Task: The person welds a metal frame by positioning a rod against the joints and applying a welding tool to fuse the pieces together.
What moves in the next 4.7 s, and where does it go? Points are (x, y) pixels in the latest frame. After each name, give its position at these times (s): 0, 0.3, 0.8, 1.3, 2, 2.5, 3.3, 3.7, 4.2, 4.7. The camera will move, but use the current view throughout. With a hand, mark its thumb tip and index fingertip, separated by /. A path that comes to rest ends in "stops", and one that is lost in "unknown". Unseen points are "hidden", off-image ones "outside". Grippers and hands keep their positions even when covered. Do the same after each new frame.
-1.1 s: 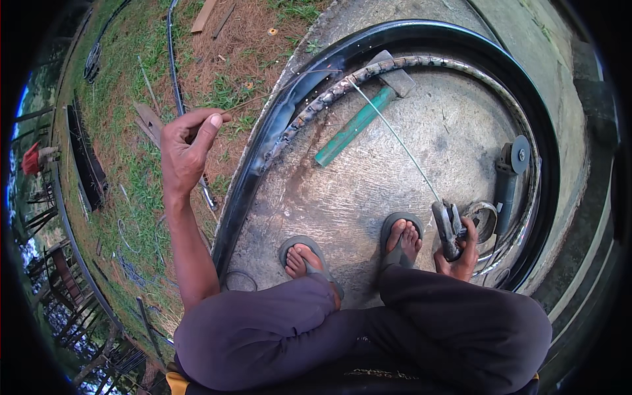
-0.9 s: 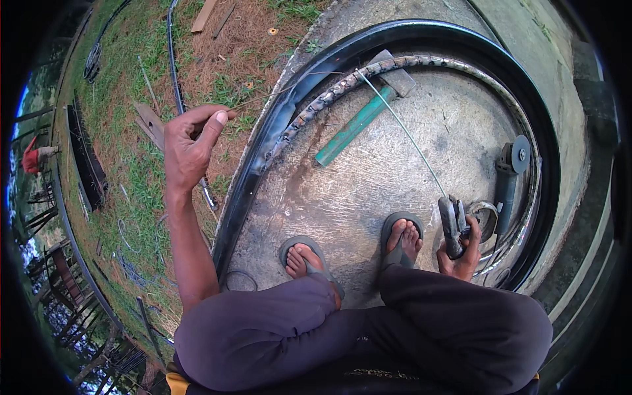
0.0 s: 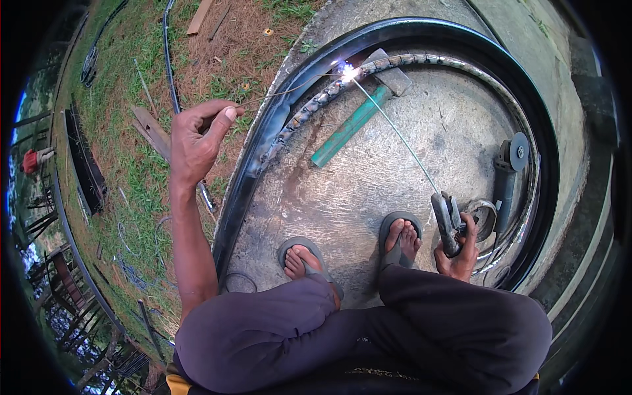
thin copper-colored filler rod: (288, 91) (289, 89) (290, 91) (286, 86) (295, 86) (306, 78) stops
welding electrode holder with electrode: (446, 221) (449, 223) (447, 221) (448, 222) (449, 221) (451, 215) (453, 217) (449, 213) (450, 213) (458, 207)
left hand: (233, 111)/(238, 114) (232, 110)/(238, 113) (234, 111)/(238, 113) (230, 110)/(235, 111) (234, 110)/(240, 111) (252, 94)/(254, 94) (255, 95)/(256, 98) (251, 96)/(257, 100) unknown

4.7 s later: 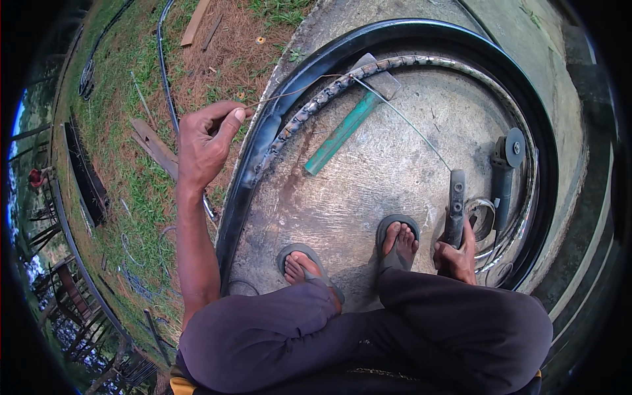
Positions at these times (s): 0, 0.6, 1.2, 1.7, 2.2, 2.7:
welding electrode holder with electrode: (455, 207) (458, 217) (446, 214) stops
right hand: (442, 245)/(455, 210) (448, 237)/(469, 208) stops

